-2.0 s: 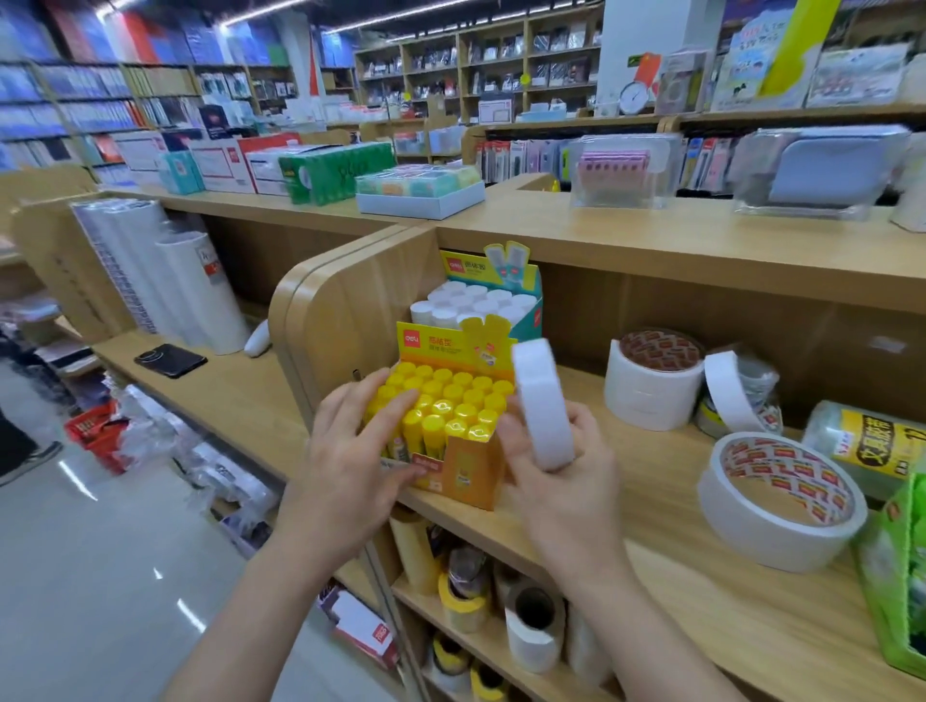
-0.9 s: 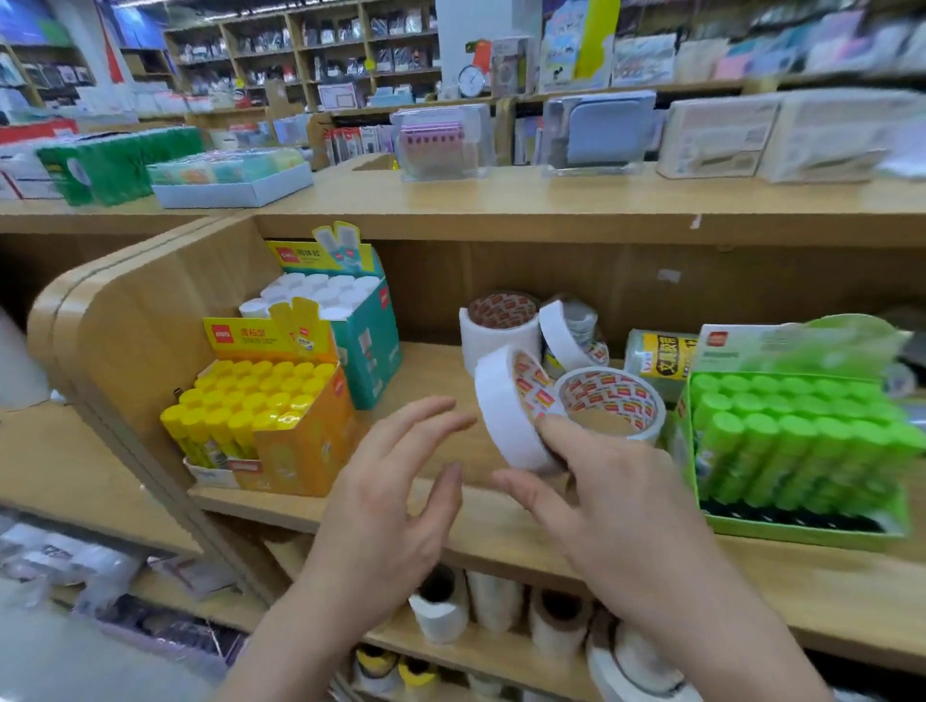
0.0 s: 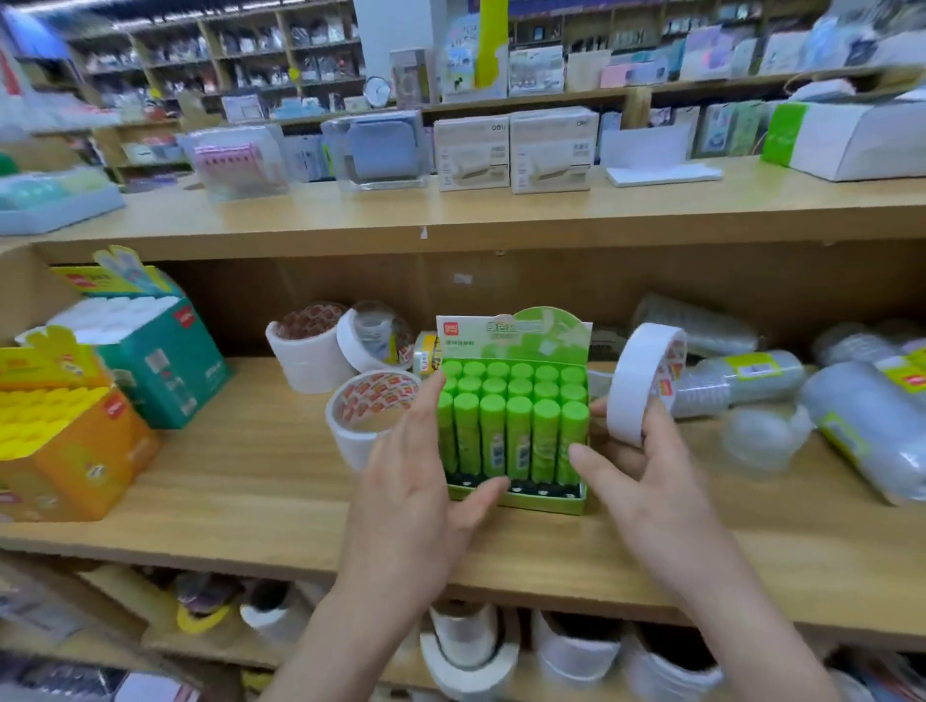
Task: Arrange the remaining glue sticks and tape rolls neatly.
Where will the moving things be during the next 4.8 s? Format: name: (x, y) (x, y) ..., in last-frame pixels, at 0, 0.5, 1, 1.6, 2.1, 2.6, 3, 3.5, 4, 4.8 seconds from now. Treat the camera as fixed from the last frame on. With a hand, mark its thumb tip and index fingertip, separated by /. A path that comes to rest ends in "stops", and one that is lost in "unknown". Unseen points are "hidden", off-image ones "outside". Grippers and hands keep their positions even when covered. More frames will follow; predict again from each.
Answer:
narrow white tape roll: (647, 382) (602, 420) (261, 433) (416, 380) (352, 385) (400, 408) (428, 411) (428, 411) (428, 411) (408, 423)
green glue stick box: (514, 423) (463, 497) (178, 448) (171, 413) (157, 412) stops
wide white tape roll: (372, 415) (372, 415) (372, 415) (372, 415) (372, 415) (402, 454) (427, 454) (427, 454) (427, 454) (413, 458)
narrow white tape roll: (365, 342) (365, 342) (365, 342) (365, 342) (365, 342) (365, 342) (365, 342) (370, 320) (398, 387) (414, 382)
clear tape pack with orange label: (425, 352) (425, 352) (425, 352) (425, 352) (425, 352) (451, 356) (498, 348) (479, 349) stops
left hand: (507, 486)/(444, 370) (486, 624)/(412, 454) (207, 547)/(171, 426) (233, 498)/(235, 395) (375, 461)/(344, 346) (421, 470)/(397, 380) (383, 361)/(376, 307) (367, 347)/(363, 324) (391, 430)/(386, 409) (433, 427)/(361, 341)
right hand: (567, 450)/(585, 412) (523, 542)/(545, 478) (235, 502)/(245, 480) (418, 449)/(402, 423) (367, 436)/(346, 423) (449, 386)/(446, 317) (486, 343)/(512, 287) (407, 481)/(442, 365) (396, 470)/(433, 328) (406, 436)/(431, 333)

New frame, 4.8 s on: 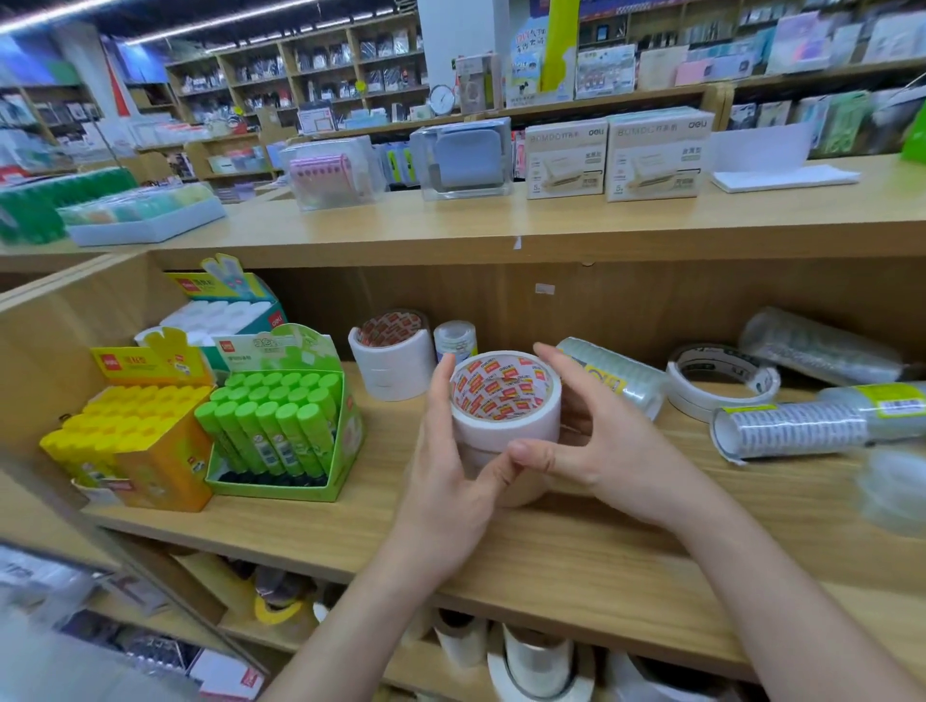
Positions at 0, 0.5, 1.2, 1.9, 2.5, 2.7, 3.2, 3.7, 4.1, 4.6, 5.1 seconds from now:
narrow white tape roll: (505, 443) (523, 420) (551, 414) (535, 419) (508, 436) (465, 445) (429, 443) (421, 434) (467, 406) stops
wide white tape roll: (511, 481) (521, 461) (548, 456) (530, 464) (510, 475) (468, 479) (445, 477) (439, 469) (480, 440) (470, 437) (470, 437)
narrow white tape roll: (505, 398) (523, 385) (551, 379) (536, 385) (507, 411) (463, 419) (424, 420) (418, 412) (466, 384) (460, 376) (460, 376)
stack of white tape rolls: (392, 353) (387, 343) (442, 420) (427, 305) (505, 342) (456, 347) (407, 353) (394, 349) (448, 319) (439, 318) (439, 318)
clear tape pack with orange label: (615, 376) (615, 376) (615, 376) (615, 376) (615, 376) (615, 376) (554, 392) (554, 401) (711, 480) (819, 487) (817, 516)
short clear tape pack with blue label: (456, 342) (456, 342) (456, 342) (456, 342) (456, 342) (456, 342) (456, 342) (473, 372) (599, 423) (593, 453) (672, 496)
left hand: (529, 448)/(454, 354) (425, 384)/(418, 351) (461, 474)/(457, 420) (416, 367)/(398, 330) (528, 423)/(480, 338) (473, 429)/(442, 363) (460, 457)/(340, 341) (447, 444)/(330, 345) (485, 413)/(388, 329) (638, 483)/(616, 414) (778, 587)/(769, 431)
right hand: (504, 458)/(522, 348) (502, 458)/(526, 375) (531, 449)/(565, 331) (517, 458)/(548, 346) (494, 453)/(523, 355) (453, 459)/(483, 358) (533, 429)/(521, 344) (516, 431)/(467, 352) (656, 508)/(588, 389) (737, 527)/(759, 372) (797, 371)/(743, 357)

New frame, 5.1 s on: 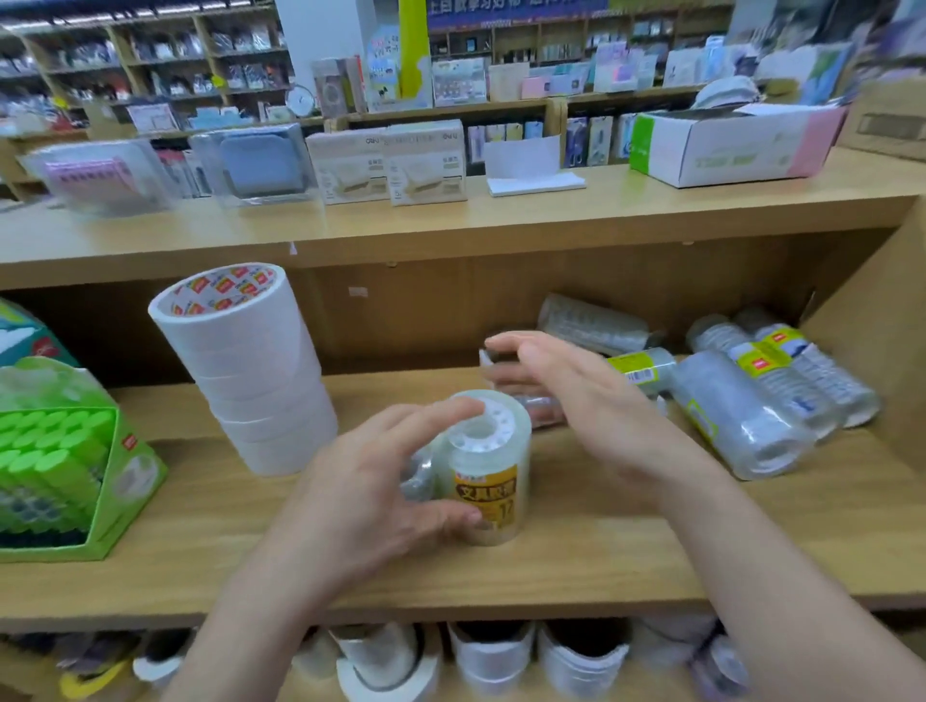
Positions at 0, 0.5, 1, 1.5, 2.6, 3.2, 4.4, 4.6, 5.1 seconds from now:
clear tape pack with orange label: (483, 466) (389, 474) (343, 481) (474, 424) (467, 396) stops
short clear tape pack with blue label: (420, 470) (334, 546) (299, 553) hidden (408, 459) stops
thin white tape roll with dark-printed core: (518, 379) (412, 383) (371, 407) (365, 415) stops
wide clear tape pack with yellow label: (738, 414) (738, 414) (738, 414) (738, 414) (749, 427) (687, 422) (660, 353) stops
tall tube of clear tape rolls: (764, 373) (764, 373) (764, 373) (764, 373) (764, 373) (764, 373) (875, 355) (824, 354) (806, 355)
tall tube of clear tape rolls: (810, 363) (810, 363) (810, 363) (810, 363) (810, 363) (810, 363) (810, 363) (843, 332) outside
small clear tape rolls in loose wrapper: (638, 426) (638, 426) (638, 426) (620, 425) hidden (544, 432) stops
left hand: (492, 532)/(490, 400) (401, 544)/(387, 462) (362, 539)/(357, 447) (476, 455)/(460, 383) (648, 425)/(654, 379) (732, 476)/(680, 359) (802, 427)/(737, 344) (775, 406)/(699, 309) (756, 411)/(687, 322)
right hand: (511, 346)/(480, 339) (424, 414)/(405, 415) (413, 404)/(393, 395) (623, 470)/(599, 394) (735, 464)/(746, 419) (757, 393)/(786, 337) (803, 446)/(787, 380) (770, 386)/(773, 327) (866, 332)/(892, 272)

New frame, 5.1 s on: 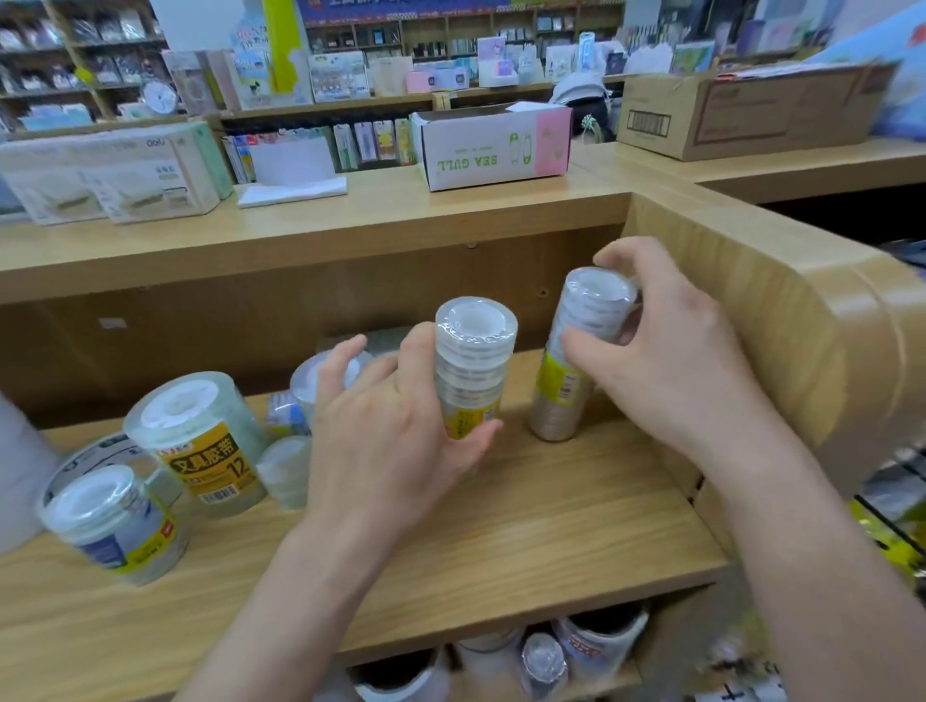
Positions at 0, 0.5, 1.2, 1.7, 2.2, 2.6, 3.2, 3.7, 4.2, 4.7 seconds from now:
wide clear tape pack with yellow label: (324, 384) (324, 384) (324, 384) (324, 384) (347, 410) (496, 409) (555, 395) (568, 394) (618, 377) (606, 370)
tall tube of clear tape rolls: (472, 373) (528, 365) (557, 327) (548, 313) (540, 311) stops
tall tube of clear tape rolls: (579, 355) (593, 359) (618, 334) (605, 316) (596, 300) stops
short clear tape pack with yellow and blue label: (415, 381) (415, 381) (415, 381) (415, 381) (415, 381) (415, 381) (465, 417) (486, 442) (494, 359) (485, 354)
slim tube of small tape rolls: (287, 411) (287, 411) (287, 411) (287, 411) (287, 411) (287, 411) (287, 411) (287, 411) (287, 411) (386, 415)
left hand: (489, 423)/(420, 336) (551, 403)/(507, 325) (577, 373)/(532, 317) (572, 357)/(522, 303) (377, 407)/(330, 333) (442, 373)/(434, 318) (406, 391)/(414, 351) (499, 480)/(487, 410) (502, 368)/(489, 306) (389, 409)/(399, 355)
right hand: (566, 337)/(581, 275) (571, 387)/(640, 260) (589, 414)/(657, 323) (560, 397)/(633, 319) (431, 441)/(460, 330) (467, 443)/(507, 346) (521, 423)/(580, 344) (531, 423)/(588, 344) (602, 421)/(620, 351) (582, 422)/(568, 362)

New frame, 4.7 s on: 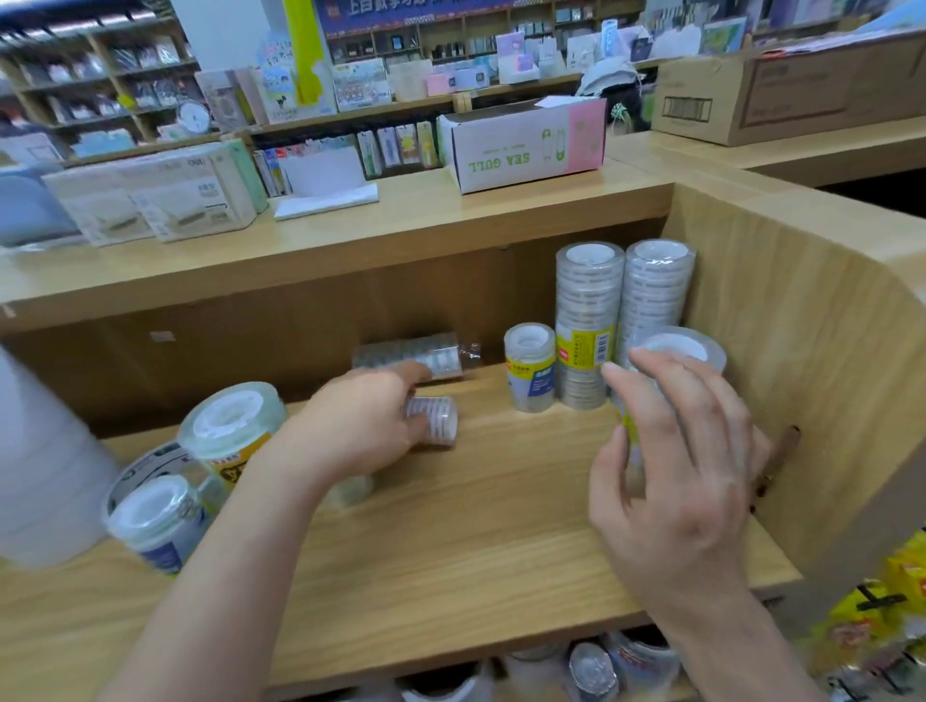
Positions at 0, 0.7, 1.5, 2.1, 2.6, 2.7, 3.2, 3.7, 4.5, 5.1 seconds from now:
clear tape pack with orange label: (236, 434) (236, 434) (236, 434) (236, 434) (236, 434) (236, 434) (236, 434) (236, 434) (236, 434) (241, 387)
slim tube of small tape rolls: (424, 421) (509, 388) (583, 397) stops
clear tape pack with torn-open wrapper: (409, 356) (409, 356) (409, 356) (434, 359) (461, 361) (483, 399) (521, 388) (525, 377) stops
left hand: (425, 415)/(434, 360) (511, 417)/(468, 317) (611, 423)/(584, 367) (425, 379)/(441, 333) (501, 389)/(468, 327) (531, 396)/(499, 335) (550, 413)/(520, 325) (556, 431)/(516, 337) (207, 550)/(149, 459) (213, 573)/(165, 472)
right hand: (629, 426)/(614, 365) (559, 391)/(508, 386) (639, 436)/(637, 353) (611, 448)/(598, 360) (580, 411)/(612, 364) (578, 408)/(611, 361) (575, 406)/(617, 349) (571, 409)/(613, 351) (233, 520)/(267, 378) (173, 428)/(246, 323)

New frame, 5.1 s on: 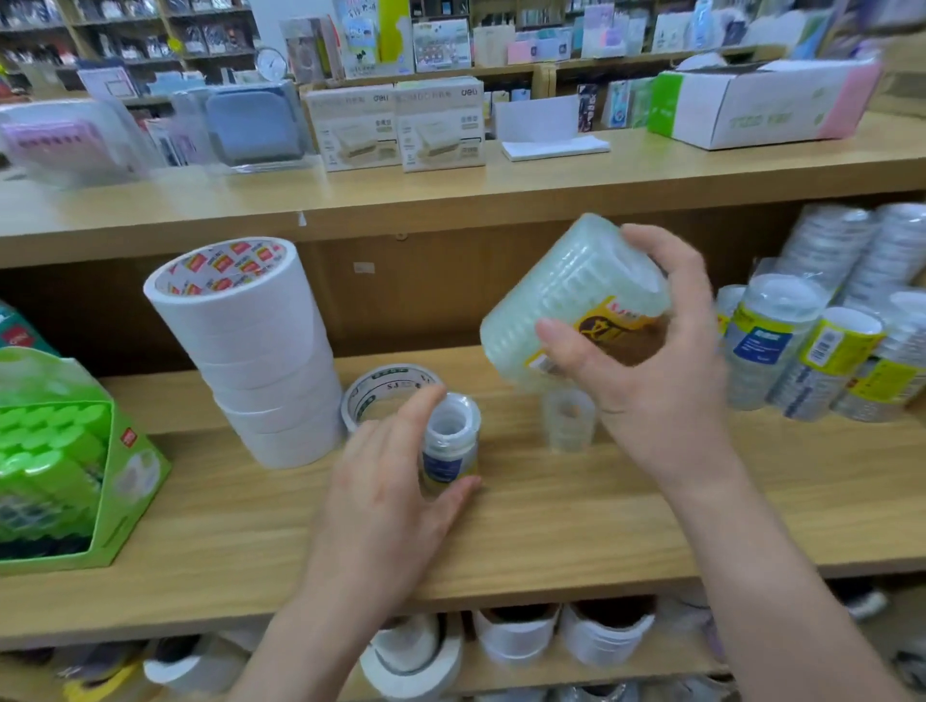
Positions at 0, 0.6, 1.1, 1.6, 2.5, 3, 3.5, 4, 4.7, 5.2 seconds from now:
narrow white tape roll: (275, 398) (275, 398) (275, 398) (275, 398) (275, 398) (275, 398) (275, 398) (275, 398) (275, 398) (297, 397)
wide white tape roll: (289, 437) (289, 437) (289, 437) (289, 437) (289, 437) (289, 437) (289, 437) (289, 437) (289, 437) (308, 435)
narrow white tape roll: (265, 372) (265, 372) (265, 372) (265, 372) (265, 372) (265, 372) (265, 372) (265, 372) (265, 372) (292, 371)
stack of white tape rolls: (236, 304) (236, 304) (236, 304) (236, 304) (236, 304) (236, 304) (236, 304) (236, 304) (236, 304) (263, 304)
clear tape pack with orange label: (576, 307) (788, 420) (813, 415) (819, 411) outside outside outside outside (921, 457) hidden
short clear tape pack with blue label: (449, 439) (667, 343) (688, 281) (693, 338) (727, 330) (727, 330) (727, 330) (707, 336) (690, 343) (690, 343)
small clear tape rolls in loose wrapper: (569, 418) (569, 418) (569, 418) (569, 418) (823, 408) (821, 431) (850, 425) (837, 426) stops
left hand: (473, 486)/(439, 387) (678, 383)/(687, 291) (717, 313)/(694, 229) (712, 355)/(701, 266) (858, 450)/(844, 361) (828, 463)/(824, 407) (751, 391)/(765, 330) (759, 389)/(705, 281) (433, 426)/(420, 428) (322, 434)/(217, 353)
right hand: (537, 336)/(613, 243) (723, 442)/(820, 368) (748, 440)/(859, 362) (760, 439)/(892, 373) outside (850, 453)/(860, 415) (832, 445)/(866, 404) outside (538, 458)/(534, 407) (366, 467)/(390, 361)

